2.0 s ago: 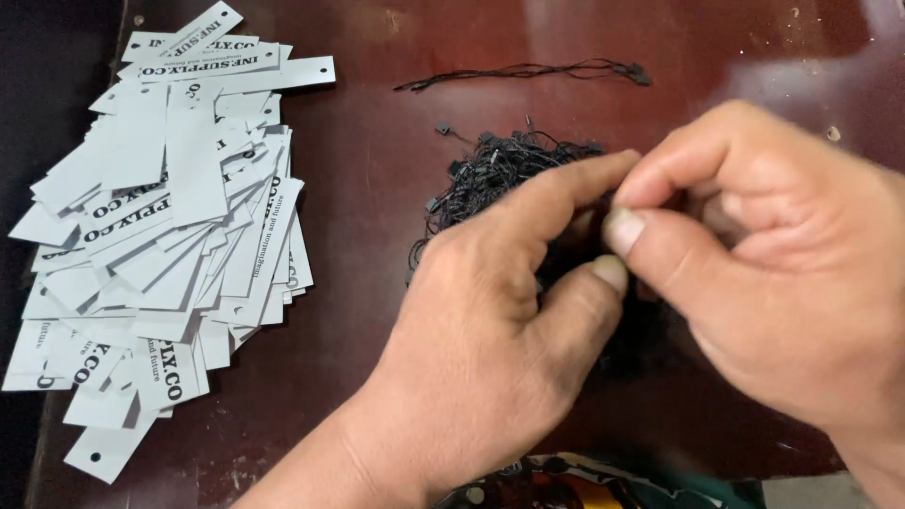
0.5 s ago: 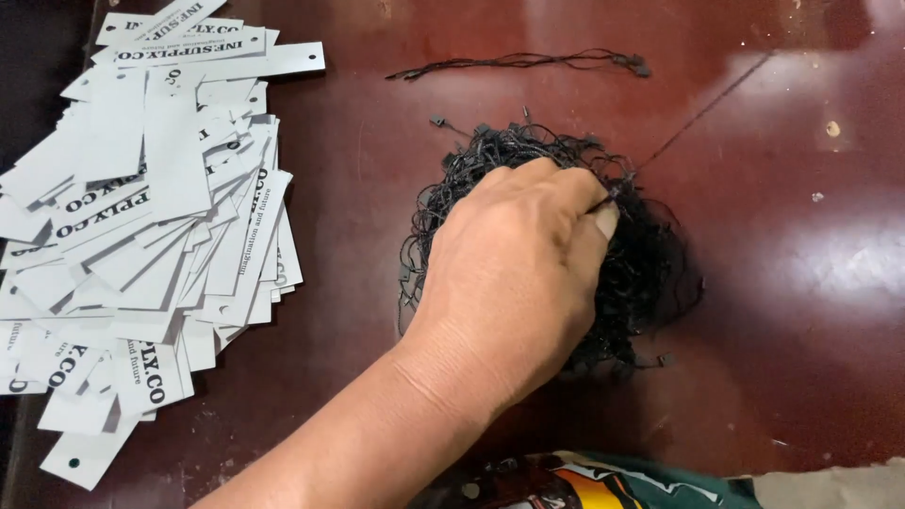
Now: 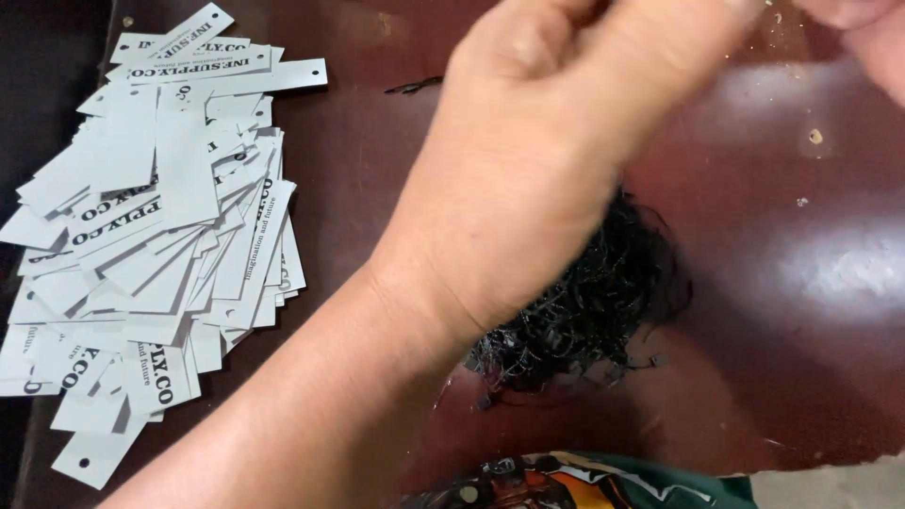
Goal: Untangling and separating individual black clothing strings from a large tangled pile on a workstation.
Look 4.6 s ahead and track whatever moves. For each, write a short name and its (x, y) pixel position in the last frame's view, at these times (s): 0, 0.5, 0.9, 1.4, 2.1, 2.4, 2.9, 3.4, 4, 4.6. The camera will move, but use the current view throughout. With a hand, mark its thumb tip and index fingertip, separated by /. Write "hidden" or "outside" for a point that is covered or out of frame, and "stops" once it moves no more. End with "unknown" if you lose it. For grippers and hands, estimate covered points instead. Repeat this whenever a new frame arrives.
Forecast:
black tag string: hidden (590, 44) (551, 125) (547, 102) (536, 93) (537, 87) (540, 81) (541, 73) (544, 83) (542, 86)
left hand: (600, 22)/(598, 63) (456, 71)/(496, 112) (434, 117)/(447, 136) (435, 93)/(447, 98) (424, 91)/(450, 97) (425, 84)/(436, 90) (437, 70)/(414, 83) (430, 76)/(437, 78) (426, 90)/(439, 93) (441, 109)/(451, 98)

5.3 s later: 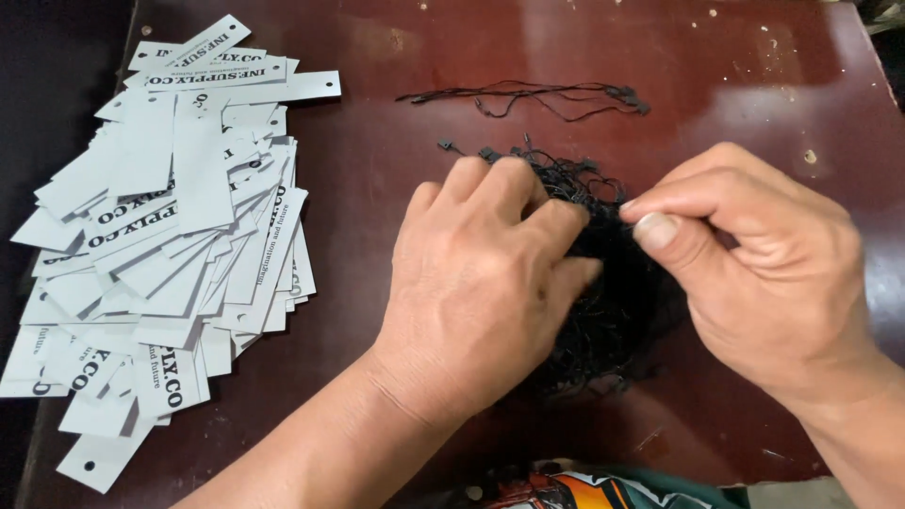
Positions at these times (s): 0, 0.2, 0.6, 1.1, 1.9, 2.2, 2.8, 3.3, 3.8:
black tag string: (625, 212) (666, 209) (655, 206) (598, 241) (612, 229) (617, 224) (606, 242) (610, 238) (654, 223)
left hand: (593, 254)/(557, 240) (573, 237)/(535, 260) (573, 264)/(540, 246) (597, 243)/(575, 240) (510, 259)/(505, 200) (494, 260)/(501, 242) (554, 230)/(573, 238) (544, 226)/(526, 206) (587, 268)/(578, 247)
right hand: (635, 211)/(630, 216) (708, 170)/(698, 182) (684, 179)/(685, 189) (615, 242)/(608, 246) (580, 278)/(573, 233) (641, 217)/(629, 213) (609, 248)/(578, 191) (590, 250)/(611, 238) (685, 214)/(699, 169)

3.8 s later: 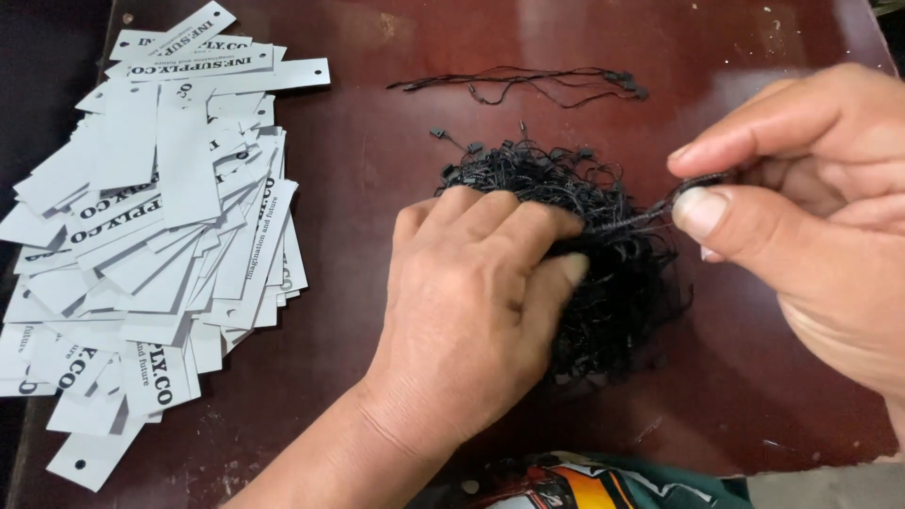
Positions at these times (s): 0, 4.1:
left hand: (581, 259)/(573, 237) (459, 95)/(467, 75)
right hand: (682, 202)/(698, 156) (708, 202)/(700, 188)

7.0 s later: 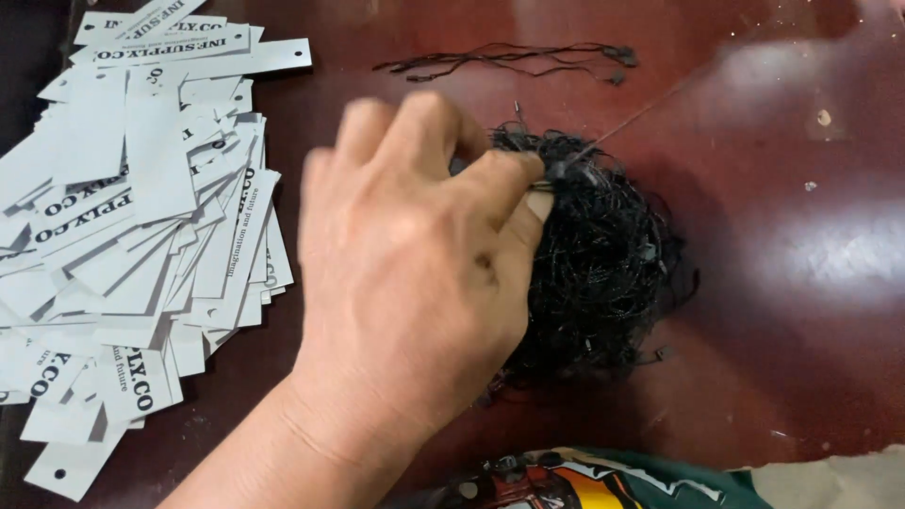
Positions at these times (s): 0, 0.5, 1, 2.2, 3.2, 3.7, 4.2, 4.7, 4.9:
black tag string: hidden hidden (634, 178) hidden hidden hidden hidden (652, 131) (649, 119)
tangled pile of black strings: (552, 254) (565, 255) (568, 263) (562, 263) (578, 256) (573, 257) (578, 265) (557, 267) (561, 264)
left hand: (551, 179)/(546, 158) (605, 176)/(585, 124) (605, 183)/(596, 188) (540, 161)/(512, 82) (567, 134)/(589, 108) (616, 201)/(571, 101) (592, 114)/(580, 110) (521, 177)/(518, 203) (530, 195)/(546, 196)

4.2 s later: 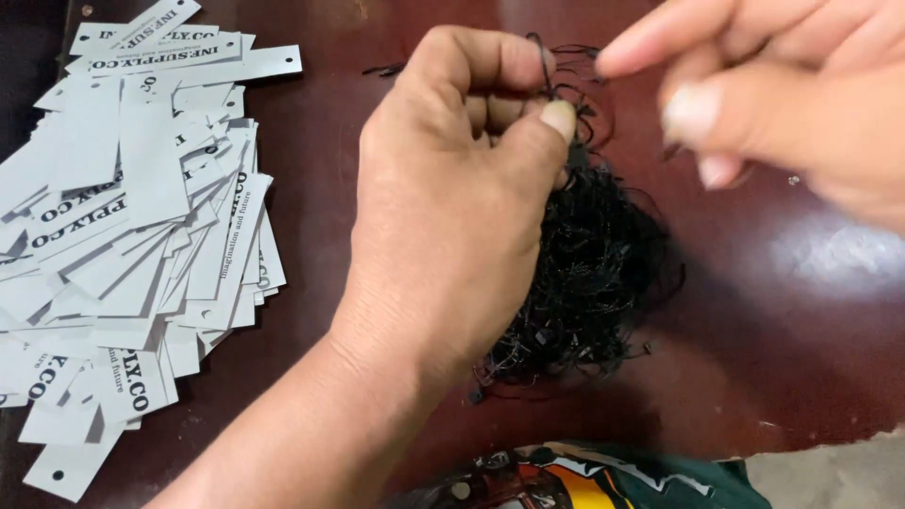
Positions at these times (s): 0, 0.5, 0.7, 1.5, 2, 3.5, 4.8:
black tag string: hidden (629, 125) (628, 113) (624, 68) (635, 157) (558, 211) hidden
tangled pile of black strings: (552, 254) (535, 258) (541, 256) (528, 252) (535, 253) stops
left hand: (563, 109)/(550, 104) (500, 172)/(497, 198) (510, 190)/(526, 190) (424, 166)/(412, 196) (450, 186)/(469, 159) (542, 223)/(553, 217) (534, 227)/(515, 254)
right hand: (648, 144)/(589, 75) (669, 65)/(654, 58) (640, 107)/(617, 70) outside/(840, 19) (672, 138)/(650, 120) (562, 201)/(571, 217) unknown

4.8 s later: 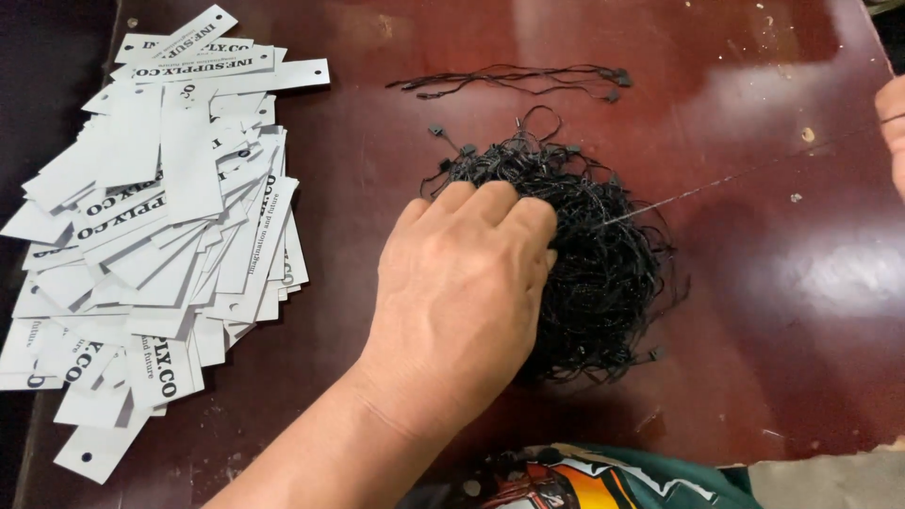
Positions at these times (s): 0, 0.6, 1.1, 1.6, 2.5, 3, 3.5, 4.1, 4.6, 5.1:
black tag string: hidden (601, 224) (611, 219) (596, 216) (629, 205) (761, 136) (722, 113) (682, 169) (612, 205) (629, 222)
left hand: (544, 234)/(525, 259) (574, 223)/(557, 246) (607, 239)/(579, 256) (516, 235)/(508, 238) (576, 225)/(553, 256) (715, 243)/(698, 193) (529, 191)/(533, 194) (545, 190)/(576, 165) (576, 213)/(570, 220) (531, 189)/(536, 179)

